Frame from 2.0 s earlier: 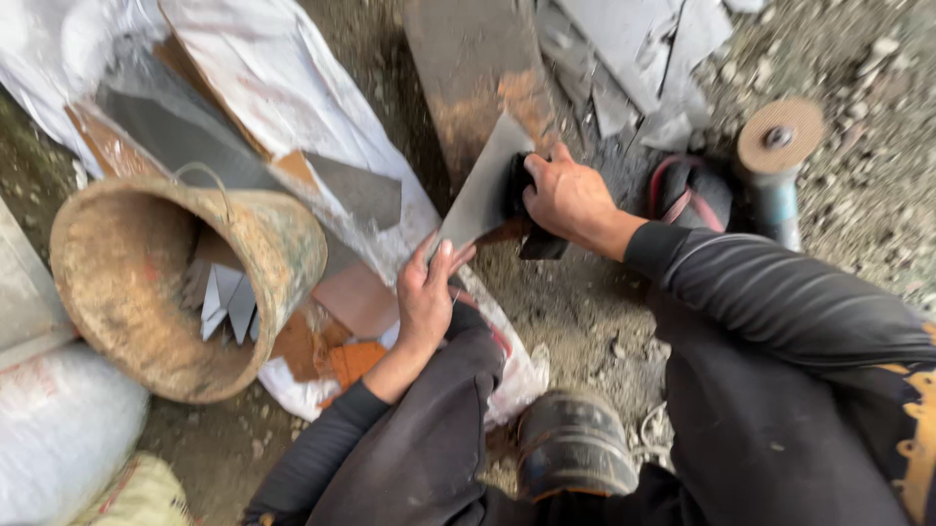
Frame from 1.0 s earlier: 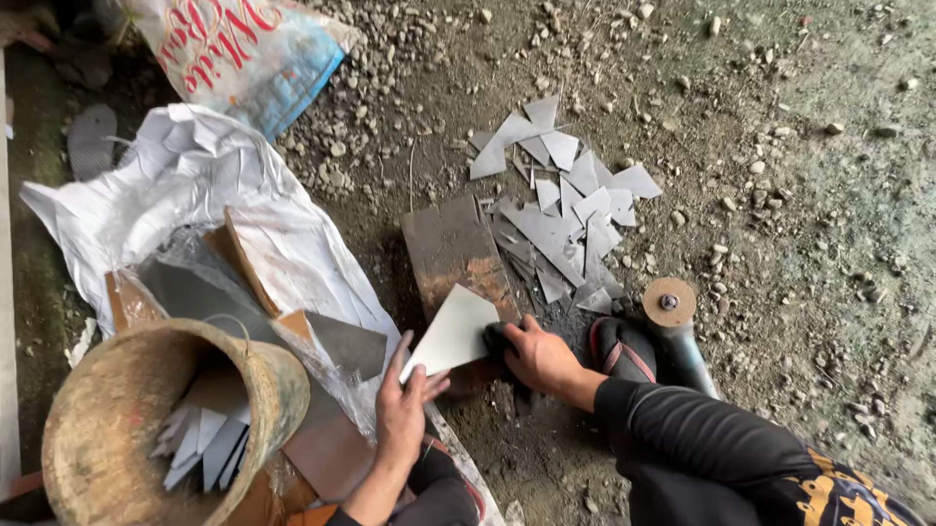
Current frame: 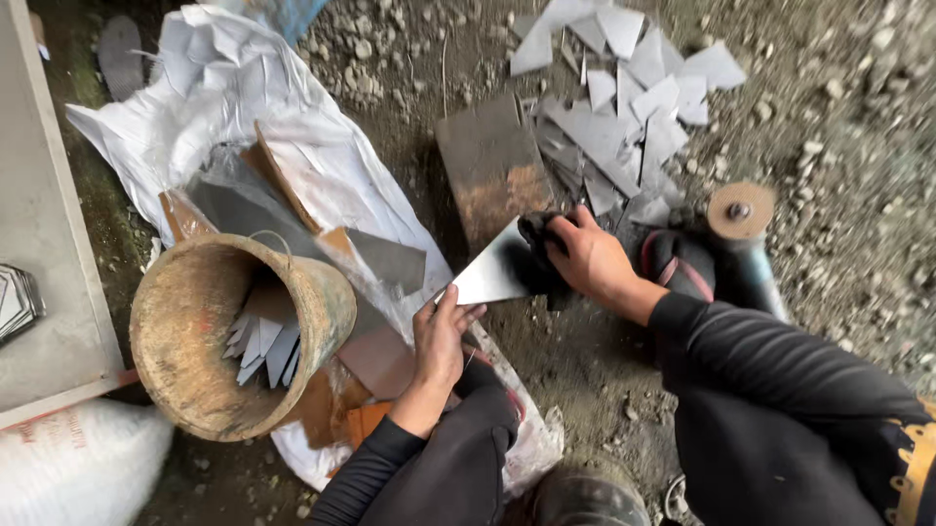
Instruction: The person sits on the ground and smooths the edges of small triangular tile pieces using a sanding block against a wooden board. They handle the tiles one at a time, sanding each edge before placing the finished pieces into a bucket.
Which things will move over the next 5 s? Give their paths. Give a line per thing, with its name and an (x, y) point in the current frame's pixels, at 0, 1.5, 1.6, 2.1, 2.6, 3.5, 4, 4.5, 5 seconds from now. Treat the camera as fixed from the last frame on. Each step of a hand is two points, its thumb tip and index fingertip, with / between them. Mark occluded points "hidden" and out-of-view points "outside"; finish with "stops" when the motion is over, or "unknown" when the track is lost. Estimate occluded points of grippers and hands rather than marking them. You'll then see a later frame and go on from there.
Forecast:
kite-shaped metal tile: (502, 269) (510, 251) (503, 260) (518, 252) (523, 240) (489, 274) (516, 260) (515, 262) (419, 241)
black sanding cloth: (543, 248) (513, 270) (537, 260) (525, 308) (496, 272) (501, 254) (558, 269) (551, 237) (586, 269)
left hand: (448, 290)/(465, 289) (455, 291)/(472, 288) (457, 291)/(474, 288) (459, 291)/(478, 289) (427, 281)/(474, 284) (457, 282)/(482, 284) (465, 284)/(483, 278) (472, 289)/(483, 279) (319, 300)/(351, 302)
right hand: (549, 251)/(551, 235) (519, 276)/(517, 257) (539, 254)/(538, 234) (517, 301)/(520, 282) (500, 282)/(500, 262) (505, 258)/(499, 241) (558, 263)/(557, 248) (549, 231)/(547, 213) (587, 273)/(581, 257)

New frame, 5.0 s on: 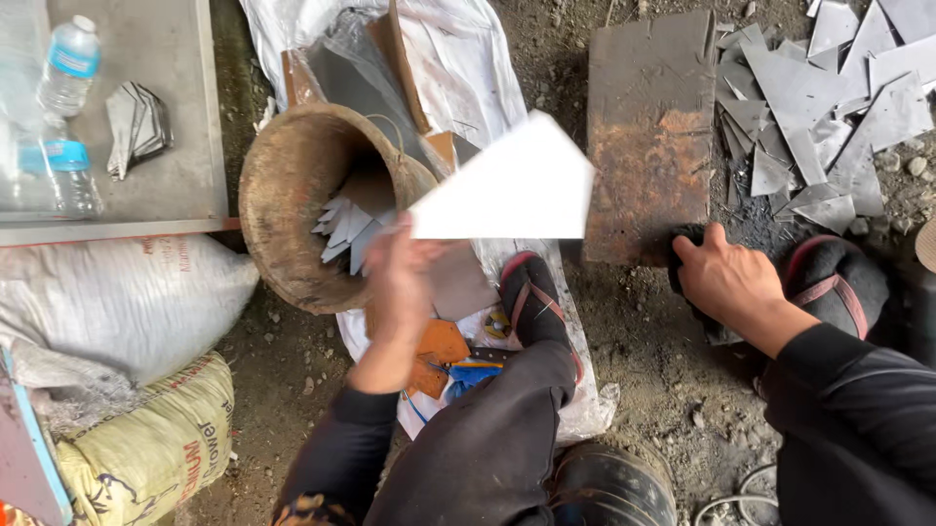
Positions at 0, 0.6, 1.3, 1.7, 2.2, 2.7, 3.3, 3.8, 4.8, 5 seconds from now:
kite-shaped metal tile: (515, 184) (362, 231) stops
kite-shaped metal tile: (464, 149) (464, 149) (494, 191) (500, 190) (566, 168) (604, 212) (610, 213) (632, 199) (640, 187) (592, 230)
black sanding cloth: (687, 263) (685, 272) (679, 264) (673, 272) (681, 281) (660, 192) (646, 226) (577, 233) (586, 209) (607, 199)
left hand: (405, 220)/(432, 229) (307, 254)/(246, 260) (498, 182)/(460, 176) (493, 162)/(480, 166) (522, 185)/(532, 181) (542, 227)/(562, 226) (544, 233)/(564, 229) (542, 236)/(566, 235) (533, 232)/(568, 235) (536, 233)/(575, 227)
right hand: (686, 267)/(686, 248) (687, 273)/(687, 253) (679, 268)/(684, 249) (673, 276)/(678, 255) (676, 248)/(690, 230) (665, 188)/(675, 141) (662, 242)/(666, 221) (589, 255)/(587, 217) (602, 226)/(621, 201) (616, 214)/(636, 190)

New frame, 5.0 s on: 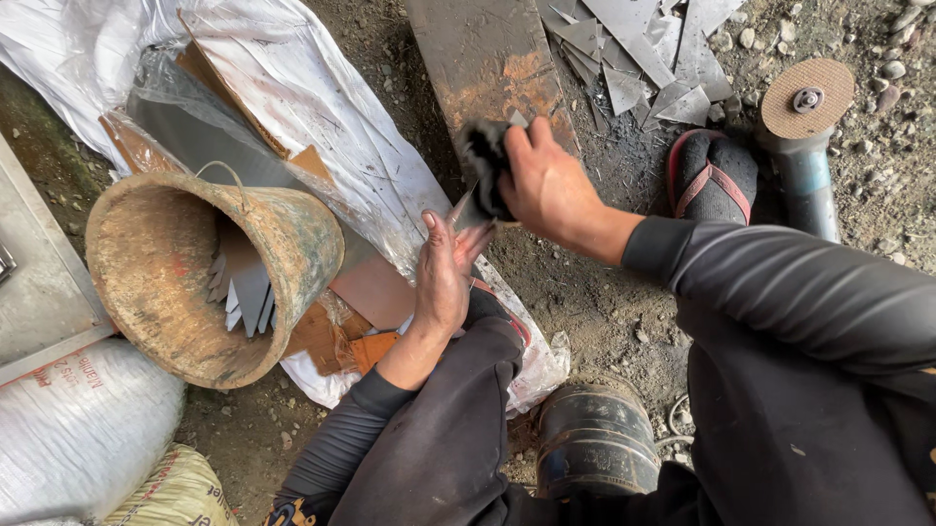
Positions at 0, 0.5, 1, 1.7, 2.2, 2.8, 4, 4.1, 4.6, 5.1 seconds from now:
kite-shaped metal tile: (477, 202) (502, 148) (480, 199) (510, 157) (498, 194) (505, 171) (505, 173) (506, 169) (488, 174) (496, 194)
black sanding cloth: (487, 164) (468, 180) (495, 159) (479, 208) (524, 158) (499, 220) (564, 270) (566, 268) (554, 207) (525, 170)
left hand: (425, 221)/(470, 199) (426, 224)/(471, 195) (449, 218)/(467, 199) (444, 224)/(459, 215) (446, 228)/(464, 212) (452, 228)/(468, 216) (470, 227)/(467, 197) (472, 226)/(466, 200) (431, 192)/(445, 194) (460, 223)/(480, 223)
right hand: (500, 176)/(511, 146) (488, 193)/(499, 164) (507, 170)/(511, 141) (491, 227)/(490, 202) (530, 163)/(533, 139) (508, 232)/(513, 214) (565, 268)/(558, 247) (564, 263)/(556, 241) (562, 206)/(570, 180) (530, 183)/(534, 144)

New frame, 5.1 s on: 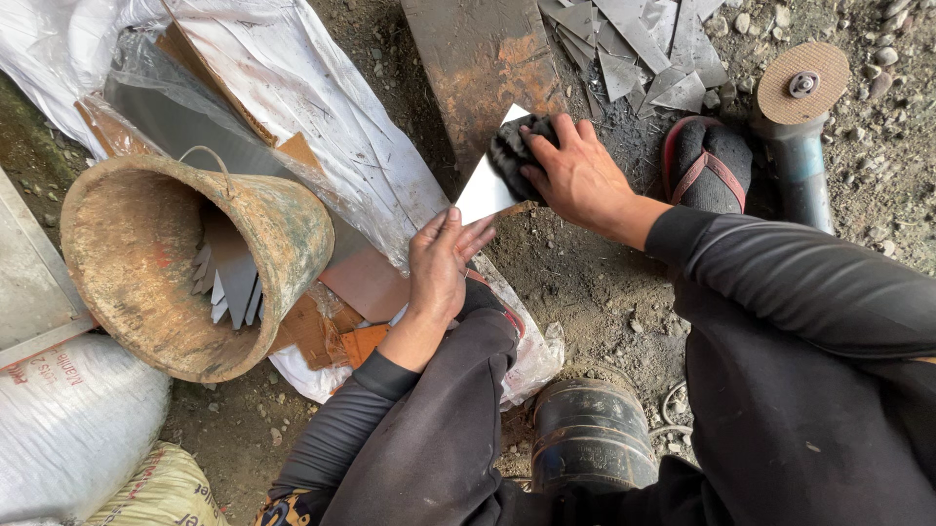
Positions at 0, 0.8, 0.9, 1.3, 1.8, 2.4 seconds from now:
kite-shaped metal tile: (490, 178) (498, 174) (499, 172) (519, 150) (506, 165) (519, 141)
black sanding cloth: (519, 153) (535, 133) (540, 143) (479, 204) (545, 153) (482, 188)
left hand: (453, 209)/(473, 209) (452, 212)/(471, 204) (452, 211)/(473, 204) (455, 214)/(475, 210) (456, 215)/(474, 216) (426, 211)/(475, 194)
right hand: (524, 167)/(527, 127) (543, 146)/(549, 131) (551, 156)/(557, 140) (493, 219)/(499, 200) (554, 161)/(566, 145) (484, 201)/(490, 184)

